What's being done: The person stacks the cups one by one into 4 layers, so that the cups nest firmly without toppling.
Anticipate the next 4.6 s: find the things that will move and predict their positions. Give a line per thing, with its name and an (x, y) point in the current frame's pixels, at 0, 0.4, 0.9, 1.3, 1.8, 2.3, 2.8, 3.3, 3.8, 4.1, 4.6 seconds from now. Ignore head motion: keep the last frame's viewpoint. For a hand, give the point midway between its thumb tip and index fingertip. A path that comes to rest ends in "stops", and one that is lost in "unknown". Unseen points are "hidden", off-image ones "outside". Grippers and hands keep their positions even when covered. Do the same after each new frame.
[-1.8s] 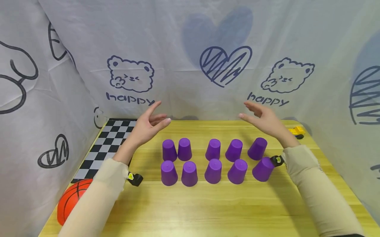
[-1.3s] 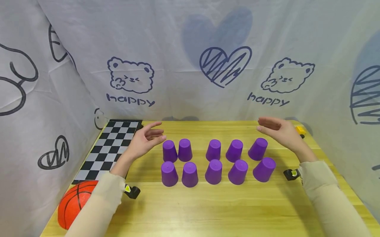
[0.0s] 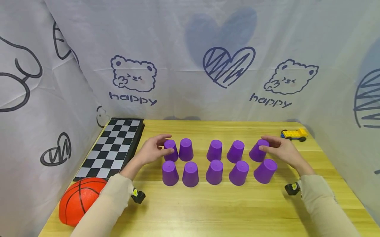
purple plastic cup: (171, 150) (170, 150) (170, 138) (174, 127) (183, 121) (191, 119) (192, 121) stops
left hand: (172, 142) (171, 143) (171, 131) (175, 121) (183, 115) (191, 113) (193, 115) stops

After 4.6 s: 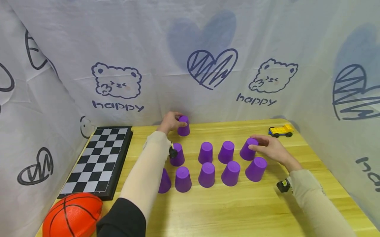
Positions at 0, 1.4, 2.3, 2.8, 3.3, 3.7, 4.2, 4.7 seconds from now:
purple plastic cup: (249, 149) (248, 147) (231, 125) (215, 120) (205, 122) (202, 122) (200, 123) (199, 125)
left hand: (184, 120) (175, 127) (175, 144) stops
right hand: (245, 140) (244, 138) (227, 119) (212, 114) (201, 116) (198, 116) (196, 118) (195, 119)

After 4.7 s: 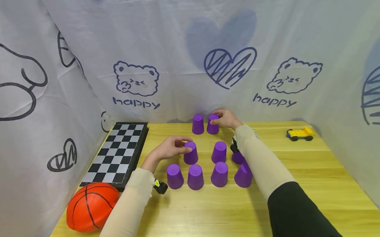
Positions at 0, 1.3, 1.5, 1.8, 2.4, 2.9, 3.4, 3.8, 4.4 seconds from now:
purple plastic cup: (191, 153) (191, 153) (191, 153) (191, 153) (191, 153) (190, 152) (187, 140) (184, 132) (182, 127)
left hand: (191, 144) (191, 144) (191, 144) (191, 144) (192, 144) (191, 145) (187, 132) (184, 125) (182, 121)
right hand: (209, 118) (212, 113) (216, 112) (220, 114) (237, 128) (241, 140) (240, 143) stops

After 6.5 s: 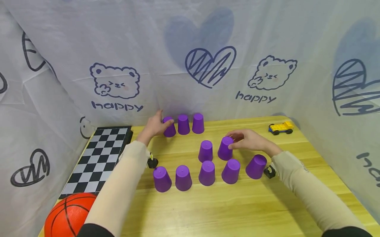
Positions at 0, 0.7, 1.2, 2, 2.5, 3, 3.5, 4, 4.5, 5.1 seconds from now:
purple plastic cup: (226, 148) (221, 133) (215, 126) (214, 121) stops
left hand: (166, 115) (156, 115) (161, 134) (161, 158) (161, 167) (161, 170) stops
right hand: (224, 141) (219, 127) (213, 120) (213, 115) (213, 116) (211, 116) (212, 118) (212, 118) (211, 117) (213, 113)

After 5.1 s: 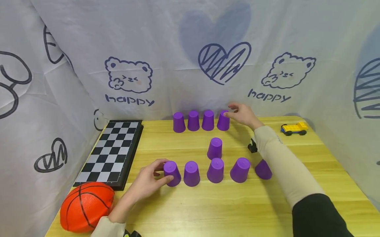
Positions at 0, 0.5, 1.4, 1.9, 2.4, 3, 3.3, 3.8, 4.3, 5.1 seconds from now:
purple plastic cup: (172, 173) (171, 163) (174, 133) (177, 121) (181, 111) (182, 107) (183, 107) stops
left hand: (172, 167) (170, 156) (174, 128) (177, 118) (181, 108) (181, 103) (182, 103) (184, 103) (184, 102) (181, 101)
right hand: (223, 110) (235, 111) (256, 137) (262, 147) (268, 153) (268, 158) (266, 160) (265, 159) (264, 158) (262, 157)

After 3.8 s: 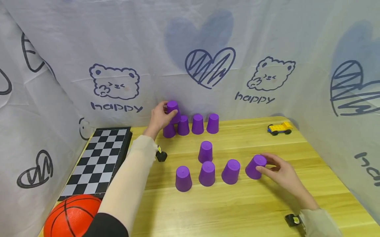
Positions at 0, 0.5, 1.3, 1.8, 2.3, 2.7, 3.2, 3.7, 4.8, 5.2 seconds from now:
purple plastic cup: (255, 167) (255, 167) (254, 165) (249, 157) (241, 146) (233, 137) (225, 127) (219, 118) (207, 111) (206, 110)
left hand: (172, 107) (173, 106) (170, 105) (162, 107) (166, 116) (172, 129) (175, 146) (178, 161) (181, 170) (182, 171)
right hand: (254, 159) (253, 159) (251, 157) (248, 149) (238, 139) (230, 130) (222, 121) (217, 112) (204, 106) (204, 105)

